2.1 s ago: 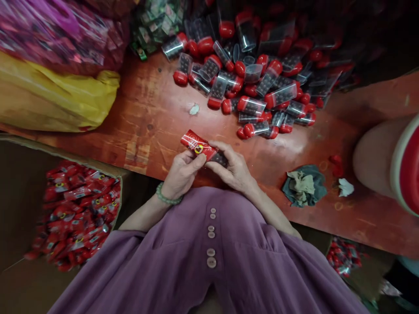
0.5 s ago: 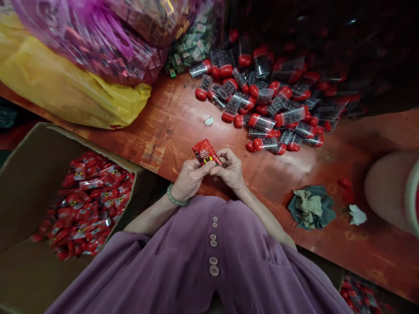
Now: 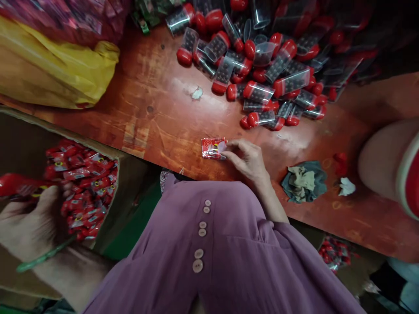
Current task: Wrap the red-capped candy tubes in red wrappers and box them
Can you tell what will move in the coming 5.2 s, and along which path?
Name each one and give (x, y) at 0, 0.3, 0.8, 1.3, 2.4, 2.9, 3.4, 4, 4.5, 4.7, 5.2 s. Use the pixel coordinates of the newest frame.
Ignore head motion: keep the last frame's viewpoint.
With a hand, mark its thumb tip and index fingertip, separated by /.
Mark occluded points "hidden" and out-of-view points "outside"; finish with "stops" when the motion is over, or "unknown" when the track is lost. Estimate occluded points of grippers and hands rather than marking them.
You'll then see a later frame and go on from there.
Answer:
red-capped candy tube: (261, 118) (261, 118) (261, 118) (266, 118) (241, 168) (236, 165) (232, 162) (219, 139) (214, 134) (216, 134) (213, 129)
red printed wrapper: hidden hidden hidden hidden (222, 153) (219, 158) (211, 145) (199, 125) (190, 118) (197, 117) (195, 116)
right hand: (222, 153)/(224, 148) (218, 159)/(217, 149) (218, 157)/(213, 157) (260, 127)/(255, 115) (236, 158)/(227, 148) (231, 154)/(224, 156) (226, 147)/(223, 151) (209, 146)/(212, 130) (212, 142)/(212, 133) (214, 138)/(215, 131) (211, 140)/(210, 129)

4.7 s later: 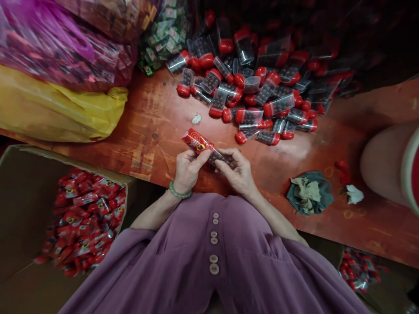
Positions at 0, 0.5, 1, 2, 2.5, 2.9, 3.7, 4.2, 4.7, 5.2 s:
red-capped candy tube: (216, 157) (213, 153) (210, 155) (88, 231) hidden hidden hidden hidden hidden hidden
red printed wrapper: (198, 143) (196, 143) (198, 146) (93, 223) hidden hidden hidden hidden hidden hidden
stack of flat red wrappers: hidden hidden hidden (215, 167) (215, 162) (219, 160) (220, 158) (220, 159) (221, 164) (221, 163)
left hand: (210, 150)/(209, 152) (209, 151)/(208, 147) (203, 155)/(207, 154) (157, 209)/(158, 198) (197, 189)/(197, 178) (217, 173)/(225, 169) (216, 170)/(226, 169) (217, 169)/(226, 166) (223, 171)/(222, 171) (219, 167)/(219, 169)
right hand: (215, 161)/(215, 153) (213, 162)/(211, 153) (208, 163)/(211, 150) (216, 187)/(221, 173) (220, 173)/(215, 168) (224, 175)/(217, 170) (223, 174)/(218, 169) (223, 171)/(216, 168) (250, 151)/(239, 141) (241, 143)/(236, 134)

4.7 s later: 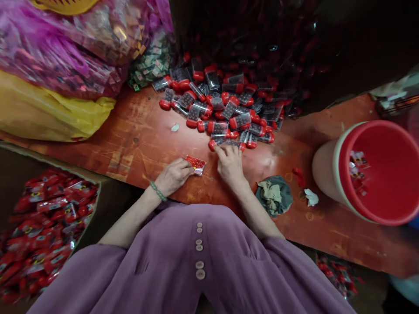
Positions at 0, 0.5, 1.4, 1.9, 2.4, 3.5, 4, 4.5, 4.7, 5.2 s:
red-capped candy tube: (218, 143) (218, 143) (209, 190) (206, 188) (204, 189) (192, 172) (189, 167) (190, 169) (189, 165) (183, 160)
red printed wrapper: hidden hidden (192, 177) (192, 178) (194, 184) (173, 156) (176, 153) (175, 153) (178, 148) (174, 150)
left hand: (196, 171)/(196, 172) (192, 167)/(193, 169) (190, 180)/(192, 180) (191, 184)/(195, 180) (194, 190)/(198, 185) (181, 164)/(183, 169) (183, 159)/(183, 161) (185, 164)/(188, 161) (179, 159)/(185, 162) (178, 156)/(183, 157)
right hand: (221, 155)/(212, 146) (212, 147)/(209, 140) (200, 180)/(195, 175) (198, 177)/(195, 177) (195, 178)/(195, 178) (184, 179)/(187, 163) (184, 172)/(187, 158) (182, 174)/(183, 168) (182, 170)/(186, 165) (179, 168)/(183, 168)

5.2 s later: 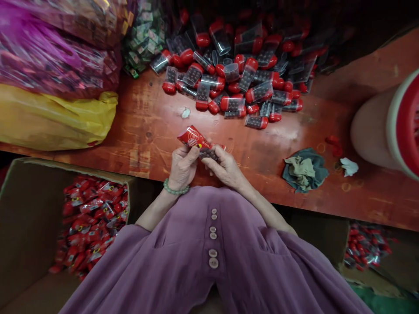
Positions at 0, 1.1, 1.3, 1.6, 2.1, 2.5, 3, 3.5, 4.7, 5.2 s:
red-capped candy tube: (205, 149) (86, 208) (62, 219) hidden hidden hidden hidden hidden hidden hidden
red printed wrapper: (194, 140) (85, 205) (63, 217) hidden hidden hidden hidden hidden hidden hidden
red-capped candy tube: (233, 104) (233, 104) (233, 104) (233, 104) (233, 104) (233, 103) (238, 114) (244, 135) (241, 161) (241, 173)
red printed wrapper: hidden hidden hidden hidden hidden hidden hidden hidden (212, 153) (219, 162)
right hand: (202, 159)/(204, 158) (206, 167)/(210, 162) (214, 164)/(215, 150) (217, 159)/(213, 155) (220, 154)/(216, 152) (230, 104)/(233, 95) (235, 120)/(235, 115) (239, 139)/(242, 134) (244, 158)/(235, 148) (241, 169)/(224, 155)

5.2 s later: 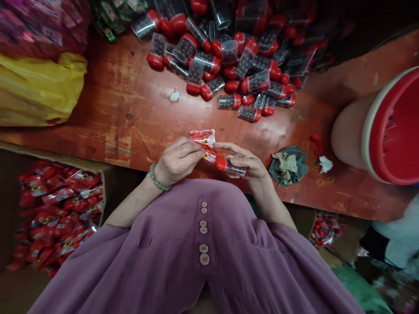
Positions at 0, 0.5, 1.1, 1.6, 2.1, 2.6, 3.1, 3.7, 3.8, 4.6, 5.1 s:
red-capped candy tube: (230, 166) (227, 166) (220, 159) (219, 160) (219, 162) (220, 162) (217, 165) (214, 164) (214, 163) (216, 153) (208, 148)
red printed wrapper: (208, 154) (208, 156) (204, 159) hidden hidden hidden hidden hidden hidden (194, 145) (183, 137)
left hand: (201, 155)/(207, 156) (199, 159)/(206, 159) (203, 162)/(209, 160) (204, 165)/(207, 160) (205, 165)/(207, 161) (205, 164)/(208, 160) (207, 166)/(210, 161) (208, 166)/(211, 161) (209, 163)/(210, 157) (204, 152)/(204, 152) (197, 138)/(196, 142)
right hand: (231, 162)/(214, 146) (225, 161)/(207, 148) (218, 157)/(205, 151) (217, 156)/(204, 153) (216, 159)/(205, 154) (217, 157)/(205, 154) (213, 156)/(204, 156) (208, 158)/(205, 168) (208, 157)/(203, 164) (205, 151)/(208, 151) (201, 148)/(199, 140)

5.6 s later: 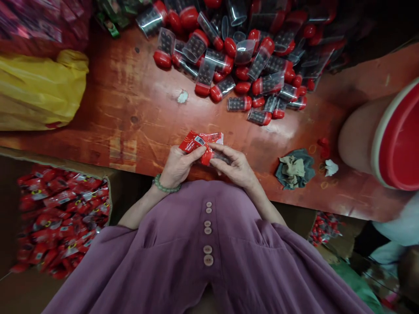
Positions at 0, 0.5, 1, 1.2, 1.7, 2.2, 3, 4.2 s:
red-capped candy tube: (216, 157) (216, 154) (216, 145) (213, 147) (210, 150) (205, 149) (200, 150) (202, 145)
red printed wrapper: (193, 143) (195, 141) (201, 130) (197, 132) (189, 131) (187, 133) (188, 136) (199, 144)
left hand: (208, 147)/(206, 147) (209, 147)/(206, 148) (213, 138)/(210, 147) (210, 139)/(207, 146) (203, 142)/(201, 144) (205, 143)/(205, 146) (208, 153)/(207, 147) (209, 149)/(211, 149)
right hand: (209, 160)/(205, 146) (213, 154)/(208, 143) (216, 146)/(214, 137) (216, 152)/(211, 139) (211, 156)/(206, 150) (205, 156)/(203, 155) (201, 161)/(197, 158) (201, 159)/(211, 155)

